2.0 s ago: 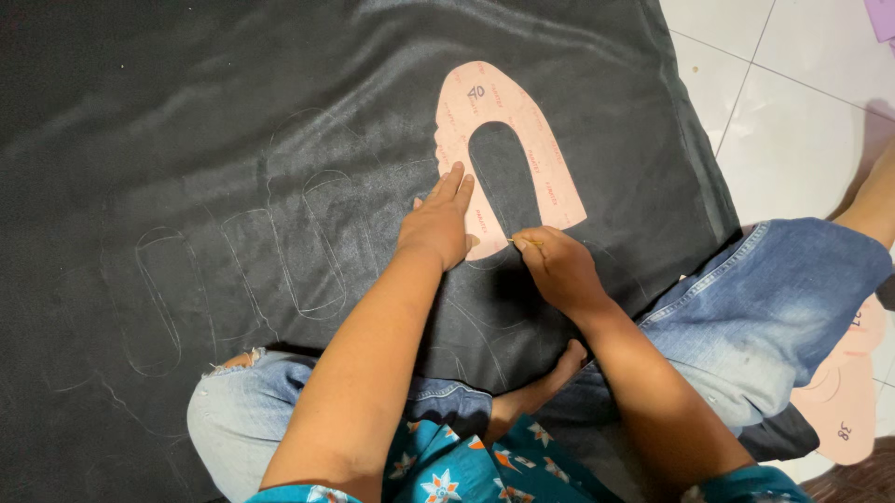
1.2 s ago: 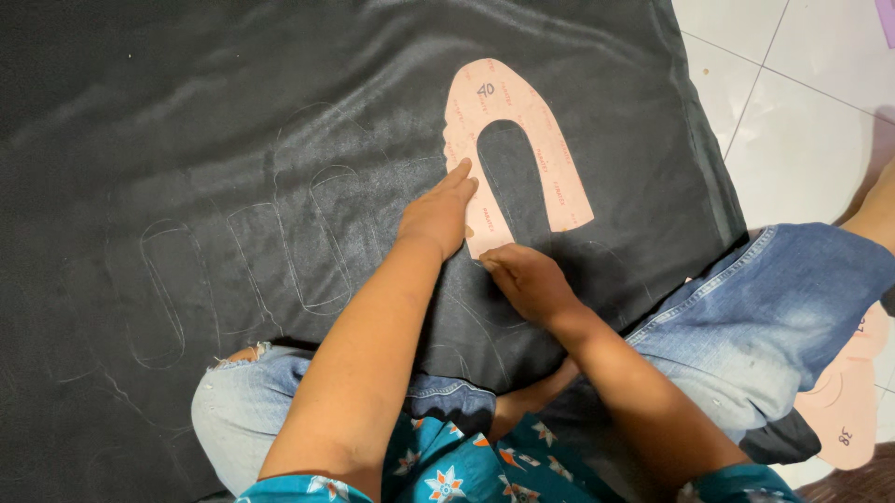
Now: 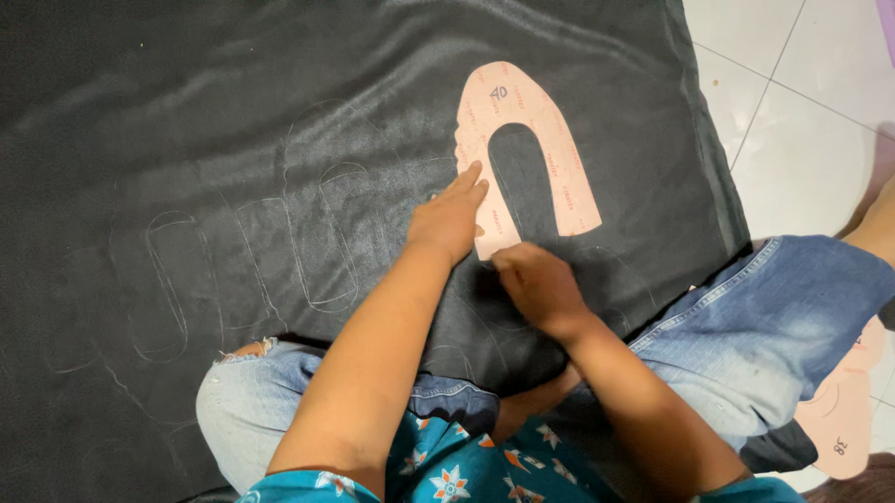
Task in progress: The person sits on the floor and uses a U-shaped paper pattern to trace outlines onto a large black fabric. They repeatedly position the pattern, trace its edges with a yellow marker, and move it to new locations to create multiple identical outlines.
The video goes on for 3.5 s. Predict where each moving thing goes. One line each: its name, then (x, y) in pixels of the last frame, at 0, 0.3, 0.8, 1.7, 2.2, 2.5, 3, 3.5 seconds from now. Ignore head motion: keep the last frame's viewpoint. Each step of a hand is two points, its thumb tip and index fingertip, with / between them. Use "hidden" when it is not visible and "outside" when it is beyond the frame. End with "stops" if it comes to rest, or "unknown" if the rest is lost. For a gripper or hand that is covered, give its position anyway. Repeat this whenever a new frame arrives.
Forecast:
peach U-shaped paper pattern marked 40: (506, 108) (506, 108) (506, 108) (505, 104) (456, 158) (491, 326) (583, 238) (594, 223)
thin yellow marker: (501, 238) (531, 216) (488, 208) (606, 223) (607, 226) hidden hidden hidden
left hand: (472, 230)/(482, 186) (513, 258)/(513, 250) (514, 264)/(511, 264) (485, 223)/(454, 207) (439, 274)/(439, 273) (408, 287)/(415, 274) (434, 303)/(416, 262) (444, 323)/(424, 270)
right hand: (501, 262)/(497, 263) (518, 216)/(507, 210) (475, 213)/(475, 216) (594, 222)/(592, 202) (592, 236)/(581, 236) (558, 259)/(544, 289) (618, 228)/(620, 226) (610, 241)/(617, 229)

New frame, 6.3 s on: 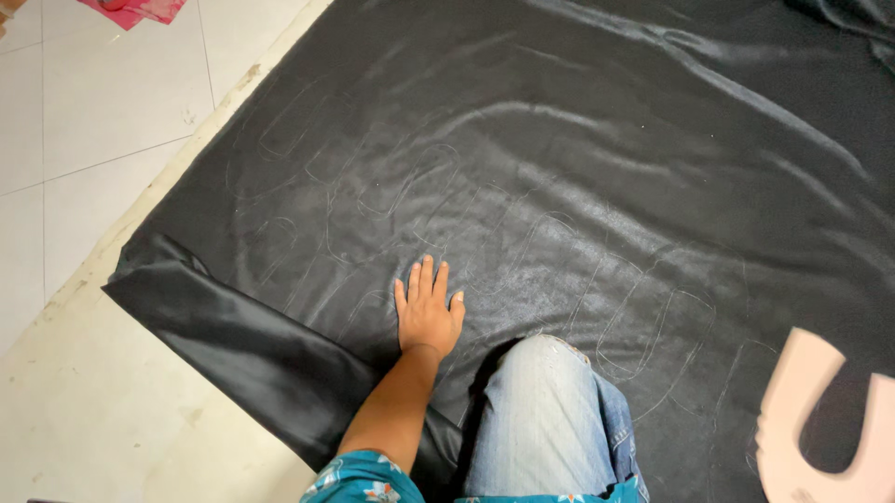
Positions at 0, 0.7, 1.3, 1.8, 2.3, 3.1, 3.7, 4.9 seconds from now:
peach U-shaped paper pattern marked 40: (818, 489) (577, 322) (584, 317) (586, 316) (598, 322) (686, 363) (785, 420) (863, 419)
thin yellow marker: hidden (615, 345) (623, 342) (625, 345) (622, 350) (624, 382) (678, 437) (834, 487)
left hand: (459, 295)/(442, 263) (498, 292)/(493, 255) (497, 291)/(491, 255) (497, 290)/(491, 256) (496, 291)/(482, 249) stops
right hand: (791, 458)/(797, 469) (592, 347)/(611, 337) (604, 341)/(604, 348) (605, 341)/(605, 349) (604, 351)/(612, 361) (606, 380)/(609, 385) (664, 426)/(664, 434) (795, 457)/(814, 473)

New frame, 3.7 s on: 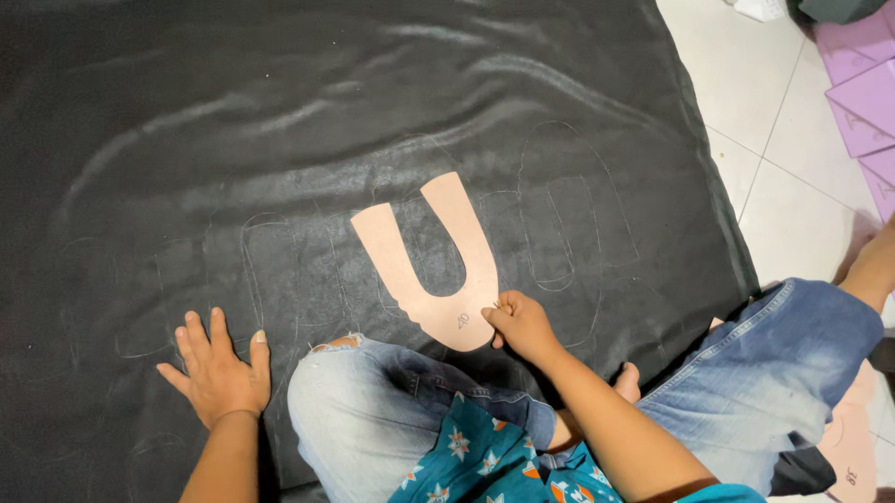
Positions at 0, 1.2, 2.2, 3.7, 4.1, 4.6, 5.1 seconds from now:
peach U-shaped paper pattern marked 40: (454, 312) (543, 260) stops
thin yellow marker: (501, 309) (601, 254) (437, 108) (439, 141) (438, 141) (439, 150) (541, 285)
left hand: (261, 332)/(212, 307) (265, 337)/(217, 312) (286, 289)/(248, 258) (285, 287)/(247, 257) (286, 287)/(248, 257) (285, 286)/(247, 256) (283, 278)/(246, 248)
right hand: (486, 311)/(492, 315) (570, 255)/(589, 254) (433, 95)/(424, 106) (427, 141)/(430, 142) (427, 140)/(429, 141) (447, 147)/(447, 145) (536, 288)/(536, 286)

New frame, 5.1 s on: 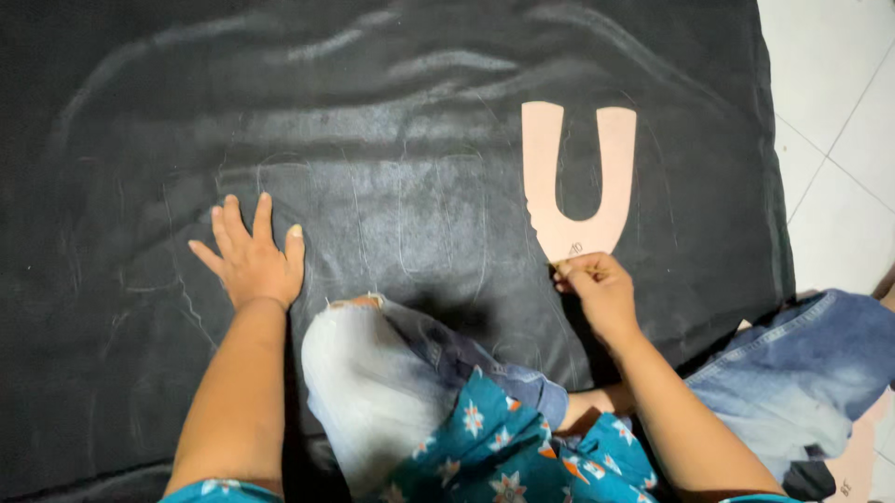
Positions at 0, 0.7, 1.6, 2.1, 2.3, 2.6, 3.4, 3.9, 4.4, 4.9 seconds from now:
thin yellow marker: (571, 267) (542, 312) (459, 336) (458, 333) stops
left hand: (300, 227)/(262, 190) (327, 261)/(295, 225) (358, 305)/(330, 248) (367, 306)/(329, 249) stops
right hand: (564, 269)/(564, 267) (524, 305)/(529, 305) (445, 339)/(445, 334) (450, 339)/(453, 335) stops

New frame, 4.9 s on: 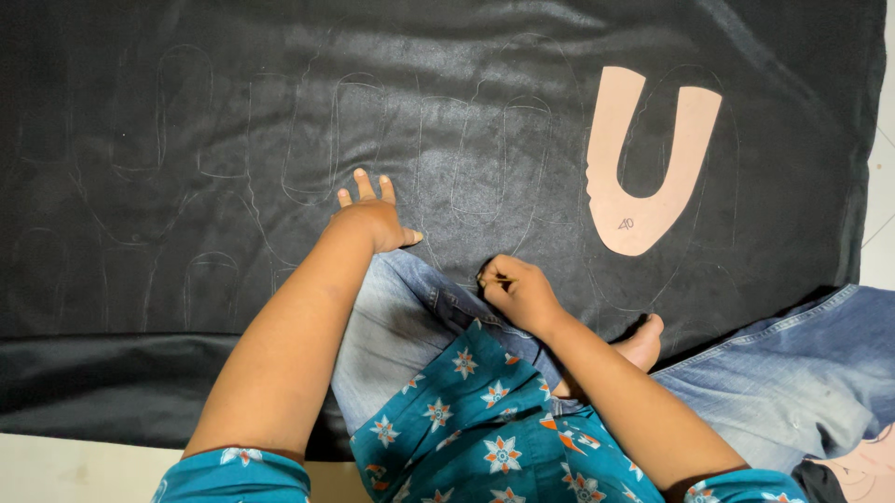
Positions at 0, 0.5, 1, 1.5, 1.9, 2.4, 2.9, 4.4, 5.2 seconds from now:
thin yellow marker: (496, 279) (510, 253) (471, 95) outside (411, 7) (413, 10) (414, 12) (325, 234) (317, 238)
left hand: (421, 237)/(384, 177) (355, 178)/(339, 152) (261, 190)/(218, 155) (264, 196)/(223, 162) (263, 195)/(223, 162) (263, 194)/(221, 162) (264, 194)/(222, 162) (262, 188)/(215, 157) (261, 187)/(216, 157)
right hand: (486, 284)/(488, 282) (502, 259)/(500, 255) (434, 105)/(432, 110) outside (391, 14)/(393, 13) (396, 17)/(397, 16) (397, 19)/(396, 17) (327, 246)/(319, 246) (319, 252)/(315, 248)

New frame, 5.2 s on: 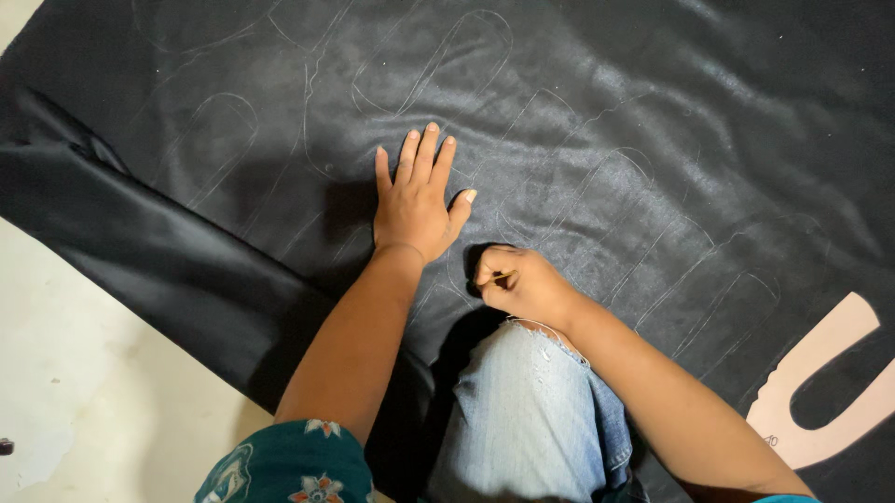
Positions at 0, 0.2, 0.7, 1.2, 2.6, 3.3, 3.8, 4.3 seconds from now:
peach U-shaped paper pattern marked 40: (792, 440) (792, 440) (792, 440) (792, 440) (719, 398) (713, 372) (608, 370) (614, 330)
thin yellow marker: (495, 278) (495, 277) (502, 278) (495, 280) (797, 473) (819, 451) (693, 442) outside
left hand: (471, 194)/(448, 139) (471, 193)/(449, 137) (473, 194)/(451, 138) (470, 195)/(448, 139) (468, 186)/(440, 128) (627, 331)/(624, 278) (661, 325)/(647, 321) (648, 288)/(630, 288)
right hand: (486, 291)/(488, 288) (486, 287)/(484, 286) (489, 290)/(487, 288) (486, 291)/(487, 288) (755, 444)/(805, 470) (780, 427)/(789, 424) (690, 440)/(676, 428) outside/(748, 493)

